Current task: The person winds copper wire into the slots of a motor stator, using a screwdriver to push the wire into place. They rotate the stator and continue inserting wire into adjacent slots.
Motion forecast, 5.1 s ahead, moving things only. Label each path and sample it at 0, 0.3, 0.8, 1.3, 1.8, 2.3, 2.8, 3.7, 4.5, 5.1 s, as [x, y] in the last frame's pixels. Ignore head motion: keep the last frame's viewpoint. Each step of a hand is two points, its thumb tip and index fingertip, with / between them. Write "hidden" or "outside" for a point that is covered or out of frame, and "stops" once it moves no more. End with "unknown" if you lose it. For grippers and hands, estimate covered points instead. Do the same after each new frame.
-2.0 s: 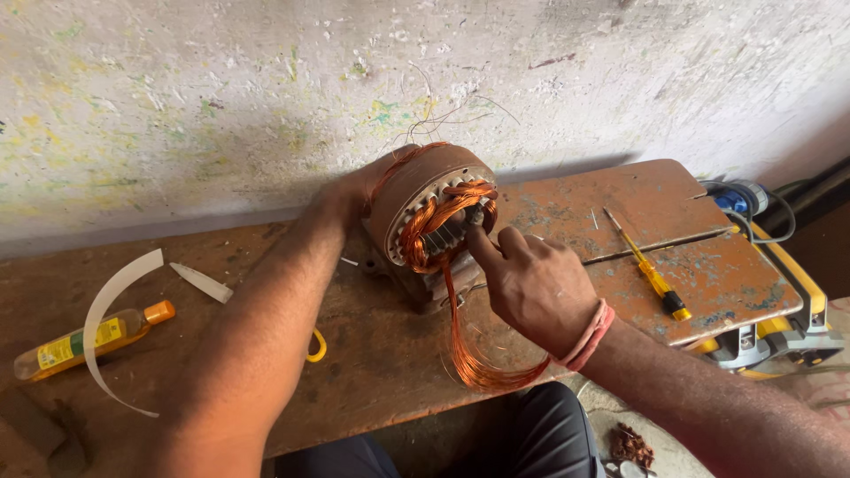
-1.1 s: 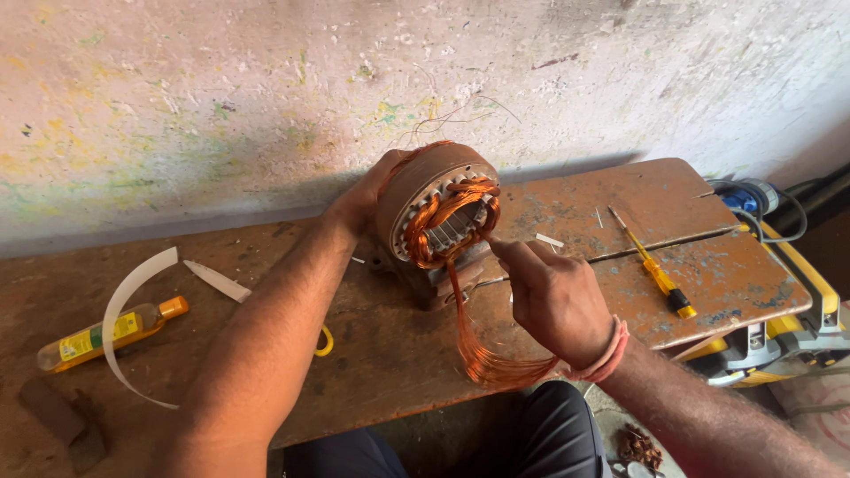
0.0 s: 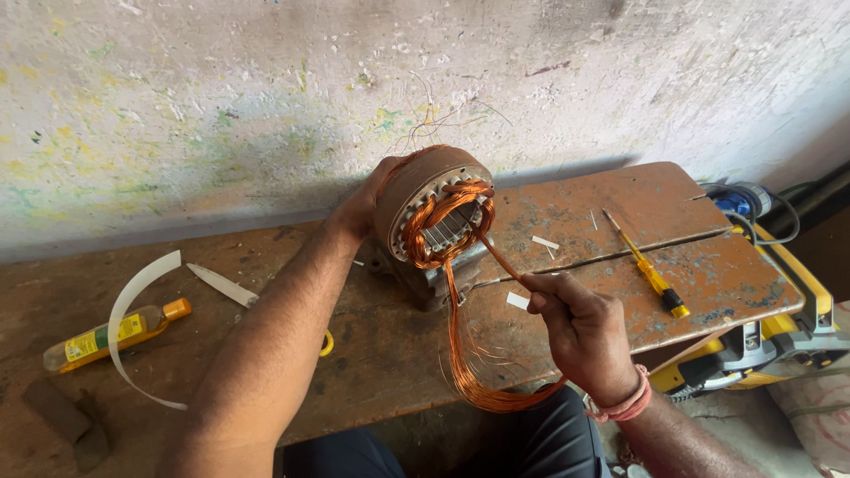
loose copper wire coil: [489, 394] [496, 393] [503, 386] [530, 350] [509, 347] [526, 347] [503, 347] [500, 352] stops
left hand: [429, 205]/[451, 169] [428, 198]/[452, 174] [375, 175]/[388, 183] [537, 442]/[527, 370] [538, 450]/[524, 403] [509, 287]/[515, 267] [513, 312]/[520, 302] [519, 339]/[529, 324] stops
right hand: [537, 298]/[529, 281] [565, 310]/[553, 297] [590, 319]/[570, 317] [593, 341]/[581, 367] [555, 346]/[534, 363] [586, 366]/[559, 385] [578, 323]/[565, 295] [489, 254]/[495, 239] [508, 244]/[509, 230] [495, 255]/[499, 238]

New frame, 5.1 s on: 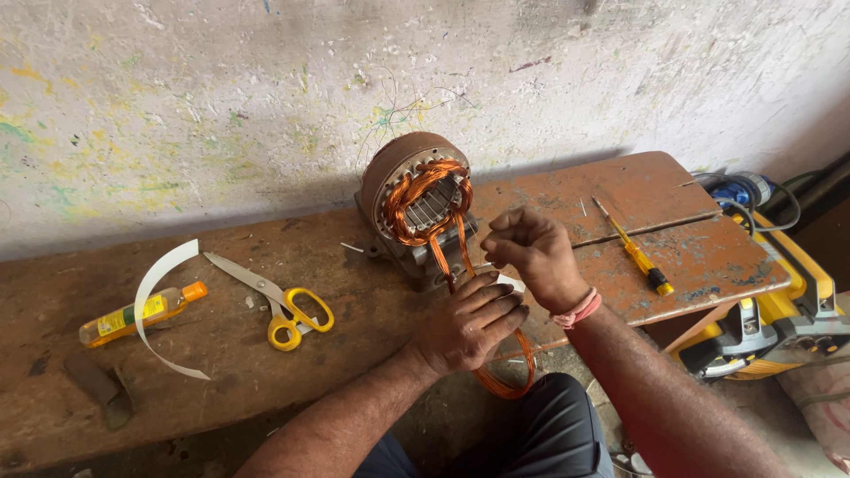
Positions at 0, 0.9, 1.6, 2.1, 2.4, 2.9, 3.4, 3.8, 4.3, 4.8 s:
loose copper wire coil: [497, 339] [496, 339] [495, 340] [495, 341] [495, 341] [500, 340] [474, 344] stops
left hand: [513, 323]/[522, 310] [512, 324]/[519, 313] [511, 324]/[519, 308] [511, 321]/[519, 311] [511, 321]/[520, 309] [502, 328]/[508, 299] [388, 181]/[394, 166] [425, 189]/[445, 176] [435, 191]/[453, 178] [439, 190]/[455, 176]
right hand: [491, 245]/[494, 229] [476, 259]/[474, 250] [487, 248]/[492, 237] [500, 250]/[498, 233] [484, 251]/[485, 236] [508, 240]/[509, 218] [455, 259]/[461, 215] [471, 246]/[461, 218] [473, 250]/[469, 223] [478, 246]/[449, 203]

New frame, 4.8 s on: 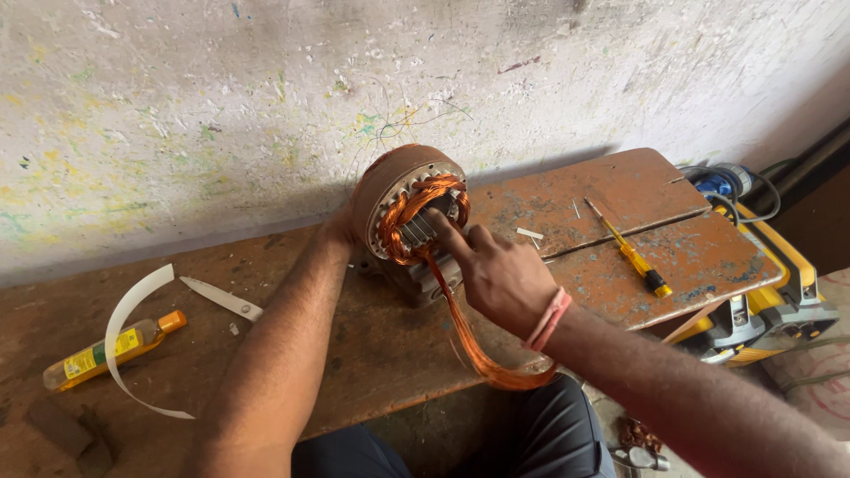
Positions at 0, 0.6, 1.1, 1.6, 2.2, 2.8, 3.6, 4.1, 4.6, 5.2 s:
loose copper wire coil: [475, 351] [472, 358] [482, 343] [517, 340] [523, 272] [452, 283] [452, 295] stops
left hand: [428, 196]/[444, 181] [436, 190]/[447, 176] [405, 289]/[396, 271] [517, 306]/[516, 286] [469, 265]/[482, 275] [427, 276]/[434, 260] [424, 202]/[439, 198] [435, 207]/[449, 199] [440, 210]/[454, 199] [443, 214]/[455, 199]
right hand: [471, 252]/[439, 209] [507, 282]/[480, 238] [523, 300]/[508, 270] [546, 324]/[530, 300] [587, 240]/[592, 229] [474, 243]/[461, 218] [472, 257]/[461, 229] [479, 250]/[453, 228] [479, 262]/[463, 231] [476, 247]/[463, 233]

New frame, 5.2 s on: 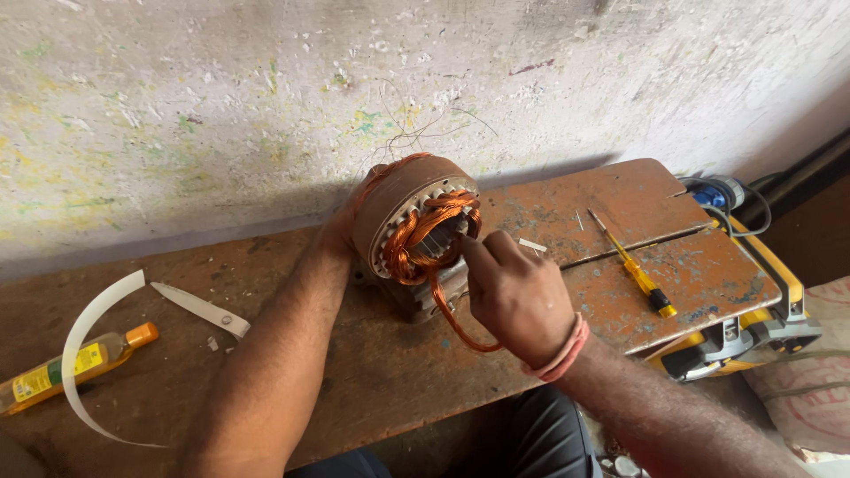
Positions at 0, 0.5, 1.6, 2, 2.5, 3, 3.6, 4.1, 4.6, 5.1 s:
left hand: [441, 220]/[454, 204] [441, 217]/[454, 199] [448, 216]/[461, 195] [448, 214]/[461, 193] [451, 213]/[464, 191] [454, 211]/[467, 188] [453, 207]/[467, 184] stops
right hand: [477, 258]/[464, 243] [472, 260]/[463, 243] [473, 274]/[430, 230] [461, 282]/[441, 237] [462, 282]/[455, 252] [471, 244]/[474, 254] [478, 274]/[467, 257] [481, 269]/[460, 249] [483, 272]/[458, 251] [470, 269]/[461, 254]

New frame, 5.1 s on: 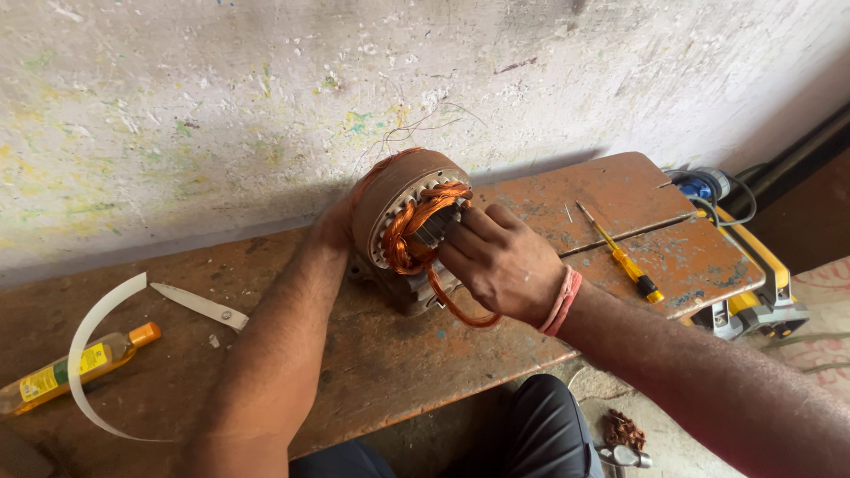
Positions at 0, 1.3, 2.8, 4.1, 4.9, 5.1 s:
round motor stator with copper windings: [412, 211] [400, 213] [395, 218] [388, 211] stops
loose copper wire coil: [454, 297] [477, 254] [470, 255] [460, 248] [452, 242] [454, 243]
left hand: [442, 199]/[456, 177] [344, 217]/[360, 149] [320, 232]/[364, 196] [418, 333]/[385, 261] [406, 319]/[381, 254] [393, 318]/[383, 252]
right hand: [463, 263]/[455, 249] [409, 262]/[408, 247] [410, 276]/[421, 279] [412, 272]/[399, 253] stops

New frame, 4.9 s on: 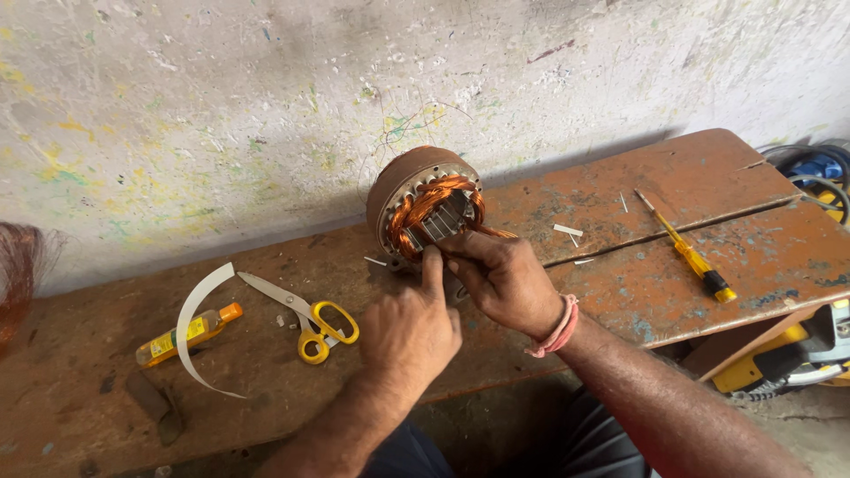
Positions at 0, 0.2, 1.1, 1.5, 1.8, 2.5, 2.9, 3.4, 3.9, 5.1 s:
round motor stator with copper windings: [425, 207] [425, 207] [433, 201] [437, 210] stops
loose copper wire coil: [489, 235] [490, 237] [505, 239] [506, 247] [511, 255] [512, 253] [515, 253] stops
left hand: [450, 311]/[426, 248] [437, 309]/[428, 246] [379, 223]/[410, 174] [385, 238]/[426, 190] [388, 248]/[432, 203] [387, 254]/[430, 212] [393, 248]/[433, 206] [392, 250]/[422, 190] [386, 249]/[420, 197] [388, 244]/[425, 199]
right hand: [452, 263]/[441, 245] [451, 260]/[437, 245] [456, 261]/[442, 250] [461, 279]/[444, 254] [453, 292]/[445, 265] [472, 298]/[445, 261] [484, 293]/[457, 264] [476, 291]/[447, 264] [460, 288]/[441, 261] [447, 279]/[446, 261]

